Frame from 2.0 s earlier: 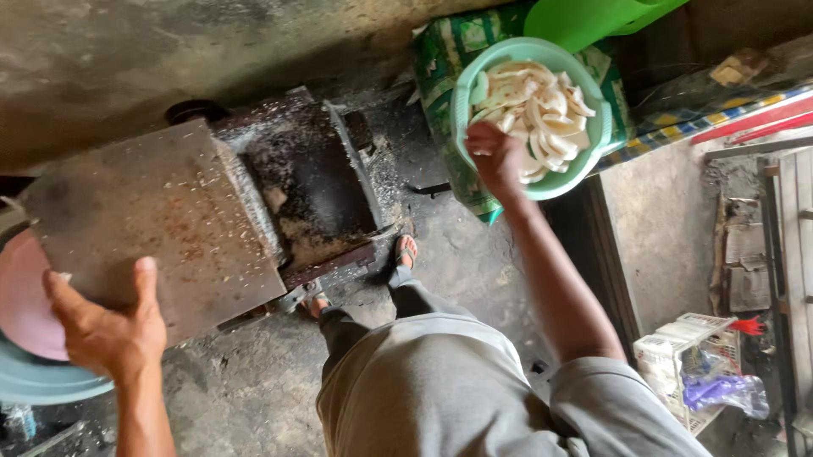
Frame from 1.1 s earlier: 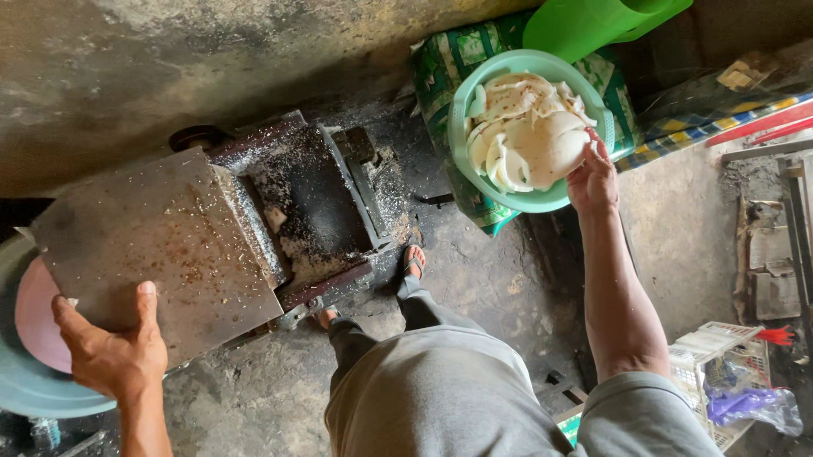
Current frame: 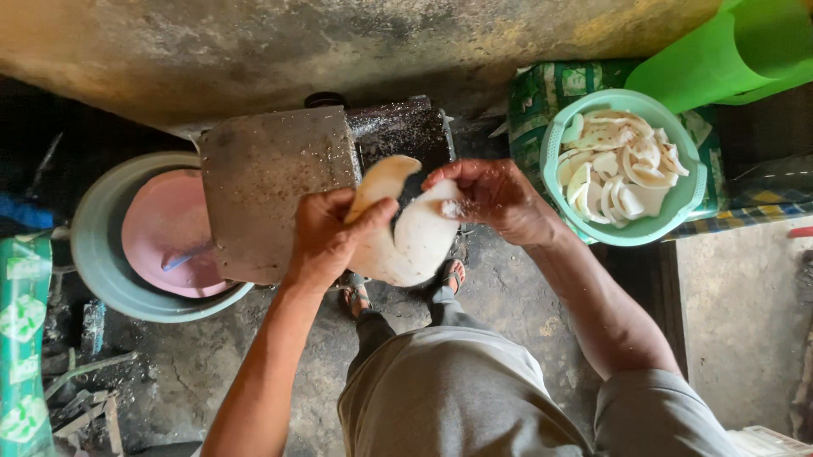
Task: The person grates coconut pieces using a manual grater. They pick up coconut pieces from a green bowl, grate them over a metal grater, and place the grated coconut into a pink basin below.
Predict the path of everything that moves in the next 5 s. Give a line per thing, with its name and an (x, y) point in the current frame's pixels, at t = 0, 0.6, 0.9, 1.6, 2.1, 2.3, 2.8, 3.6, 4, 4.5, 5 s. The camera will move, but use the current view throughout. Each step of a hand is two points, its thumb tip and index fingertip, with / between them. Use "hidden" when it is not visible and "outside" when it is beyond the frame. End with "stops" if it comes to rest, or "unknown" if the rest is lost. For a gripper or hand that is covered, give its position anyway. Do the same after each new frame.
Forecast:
large curved coconut piece: (396, 241) (277, 167) (283, 180) (288, 187) (291, 188) (295, 189) (297, 189) (296, 189) (304, 221) (275, 178) (259, 158)
broken coconut chunk: hidden (397, 159) (390, 165) (378, 174) (381, 178) (379, 179) (375, 182) hidden hidden hidden hidden
left hand: (398, 207)/(385, 220) (247, 173)/(251, 169) (276, 196)/(257, 177) (286, 204)/(265, 190) (289, 203)/(267, 191) (288, 206)/(268, 194) (296, 204)/(273, 190) (296, 203)/(274, 183) (299, 183)/(298, 194) (294, 161)/(283, 161) (294, 163)/(276, 164)
right hand: (441, 208)/(430, 183) (407, 156)/(404, 135) (401, 159)/(395, 145) (383, 174)/(386, 158) (399, 175)/(390, 166) (397, 176)/(388, 171) (388, 172)/(382, 175) (343, 203)/(326, 159) (350, 234)/(321, 204) (348, 214)/(337, 189) (348, 212)/(344, 189)

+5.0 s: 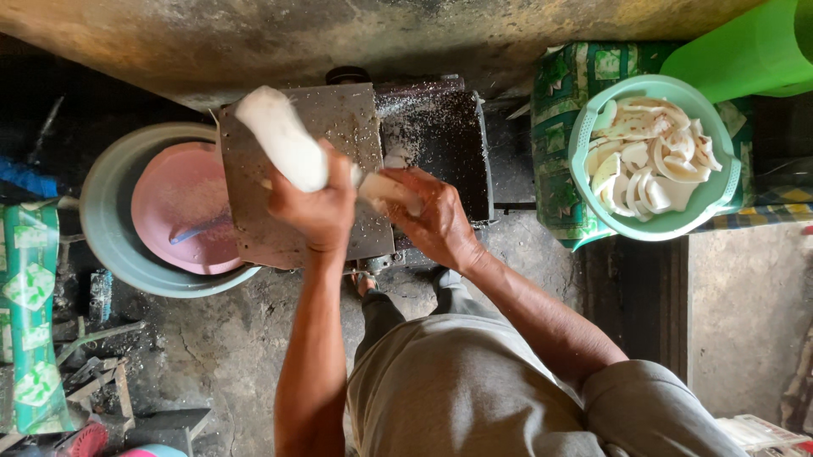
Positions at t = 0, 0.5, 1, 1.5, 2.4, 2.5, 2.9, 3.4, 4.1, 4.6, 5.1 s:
large curved coconut piece: (290, 142) (290, 178) (251, 211) (253, 207) (252, 210) (252, 210) (253, 209) (253, 209) (367, 177) (457, 144) (431, 173)
small coconut chunk: (386, 192) (432, 150) (415, 156) (407, 156) (404, 145) (398, 148) (399, 152) (398, 161) hidden hidden hidden
left hand: (325, 149)/(307, 150) (297, 141)/(288, 158) (234, 190)/(282, 182) (234, 189)/(282, 182) (234, 190)/(280, 183) (234, 190)/(281, 183) (235, 189)/(282, 183) (234, 187)/(280, 182) (335, 142)/(340, 139) (304, 179)/(280, 170) (400, 195)/(367, 127)
right hand: (382, 204)/(378, 178) (436, 162)/(421, 134) (418, 161)/(413, 142) (411, 160)/(404, 144) (409, 146)/(413, 135) (403, 151)/(410, 142) (411, 159)/(406, 154) (407, 162)/(403, 164) (399, 234)/(398, 159) (475, 160)/(469, 134) (454, 171)/(451, 117)

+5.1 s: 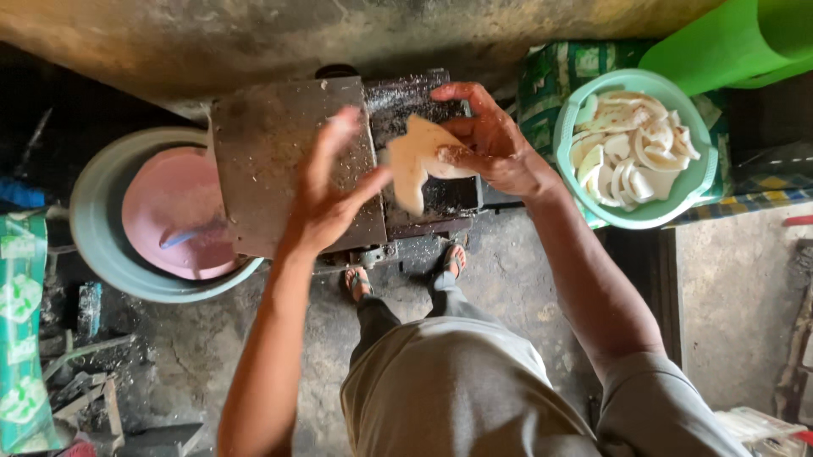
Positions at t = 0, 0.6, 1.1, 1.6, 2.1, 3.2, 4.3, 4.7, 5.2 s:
large curved coconut piece: (419, 155) (412, 139) (406, 153) (401, 157) (395, 163) (391, 161) (397, 177) (408, 123) (392, 127)
left hand: (389, 175)/(356, 112) (377, 146)/(378, 147) (243, 159)/(197, 154) (277, 165)/(208, 157) (186, 168)/(203, 169) (205, 174)/(121, 178) (266, 158)/(216, 152) stops
right hand: (441, 152)/(436, 100) (446, 157)/(436, 126) (441, 152)/(417, 136) (429, 158)/(413, 148) (417, 170)/(407, 159) (419, 165)/(399, 159) (413, 175)/(407, 179) (423, 117)/(413, 111) (407, 126)/(400, 123)

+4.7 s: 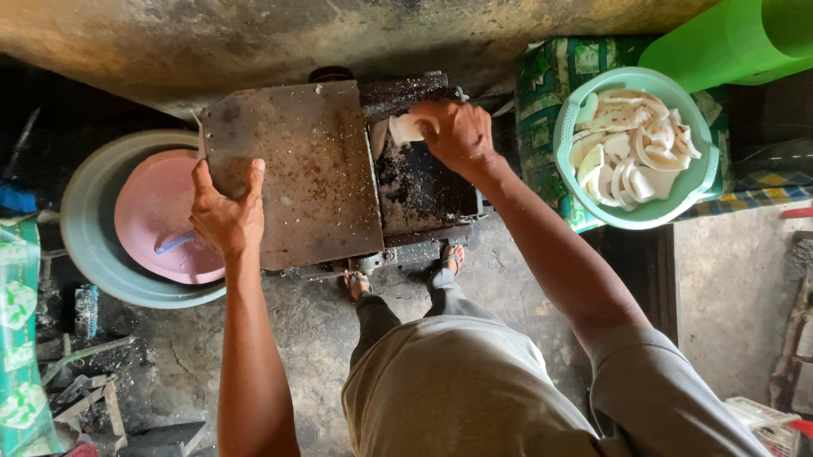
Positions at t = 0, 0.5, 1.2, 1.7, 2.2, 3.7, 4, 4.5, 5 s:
large curved coconut piece: (405, 128) (389, 132) (382, 134) (405, 128) (384, 132) (417, 195) (397, 211) (395, 191) (410, 124)
right hand: (421, 122)/(410, 116) (405, 131)/(397, 127) (396, 131)/(391, 130) (421, 125)/(406, 113) (394, 131)/(390, 128) (427, 189)/(421, 186) (402, 213)/(396, 204) (406, 197)/(400, 191) (412, 126)/(415, 123)

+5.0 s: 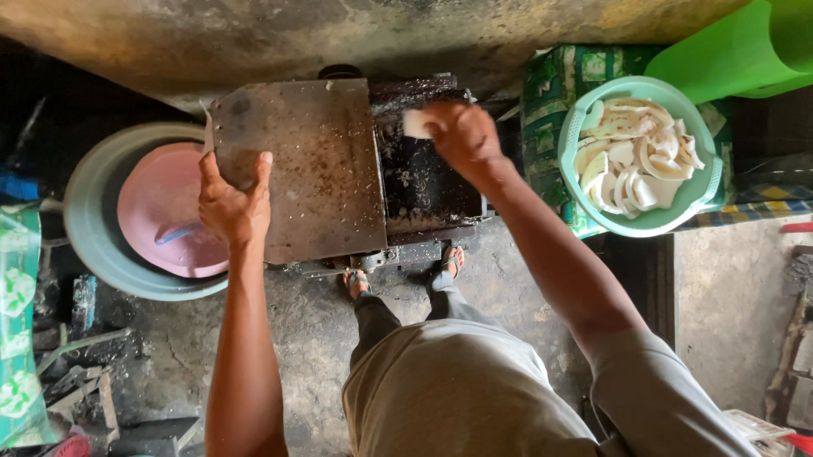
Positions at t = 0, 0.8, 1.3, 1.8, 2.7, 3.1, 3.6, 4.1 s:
large curved coconut piece: (417, 123) (396, 156) (395, 159) (389, 159) hidden hidden hidden hidden
rounded coconut piece: hidden hidden hidden hidden hidden hidden (634, 184) (596, 133)
left hand: (267, 158)/(216, 153) (265, 159)/(215, 154) (266, 160)/(215, 155) (267, 160)/(217, 155) (271, 154)/(231, 147) (252, 157)/(212, 152) (245, 158)/(203, 156) (267, 155)/(229, 152)
right hand: (419, 125)/(422, 123) (399, 158)/(399, 143) (417, 155)/(419, 166) (412, 155)/(402, 164) (422, 150)/(413, 147) (605, 191)/(617, 168) (619, 185)/(624, 176) (617, 160)/(627, 100)

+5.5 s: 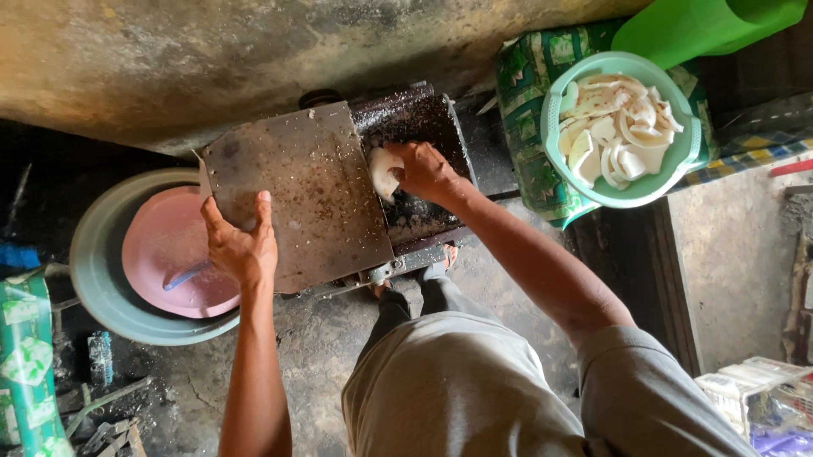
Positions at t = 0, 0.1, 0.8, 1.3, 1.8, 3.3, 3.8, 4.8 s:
right hand: (389, 170)/(394, 157) (391, 164)/(390, 148) (401, 182)/(402, 161) (399, 185)/(401, 164) (396, 186)/(395, 165) (389, 174)/(381, 157) (384, 160)/(371, 146) (388, 163)/(384, 155)

